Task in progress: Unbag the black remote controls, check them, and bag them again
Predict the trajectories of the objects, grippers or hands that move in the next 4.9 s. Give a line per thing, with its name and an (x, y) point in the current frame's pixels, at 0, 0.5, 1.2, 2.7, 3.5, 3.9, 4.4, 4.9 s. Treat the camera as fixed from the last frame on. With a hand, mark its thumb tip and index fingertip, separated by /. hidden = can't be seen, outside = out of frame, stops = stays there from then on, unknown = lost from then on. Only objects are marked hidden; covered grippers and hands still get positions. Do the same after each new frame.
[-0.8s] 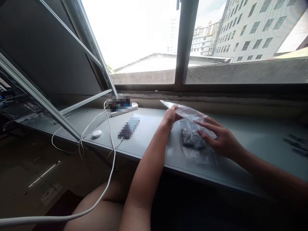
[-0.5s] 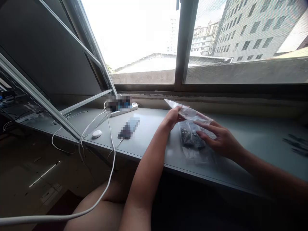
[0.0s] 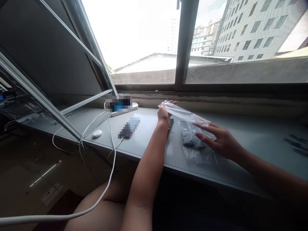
clear plastic bag: (186, 115) (186, 114) (184, 115) (179, 114) (180, 113) (173, 107) (161, 105) (161, 104)
left hand: (163, 102)/(173, 101) (161, 102)/(170, 100) (158, 103)/(168, 100) (180, 105)/(185, 106) (172, 101)/(178, 102) (167, 101)/(170, 99) (156, 101)/(157, 98) (154, 101)/(156, 98)
right hand: (197, 135)/(192, 123) (198, 134)/(194, 118) (197, 136)/(191, 123) (191, 145)/(185, 124) (194, 137)/(187, 126) (196, 131)/(193, 118) unknown

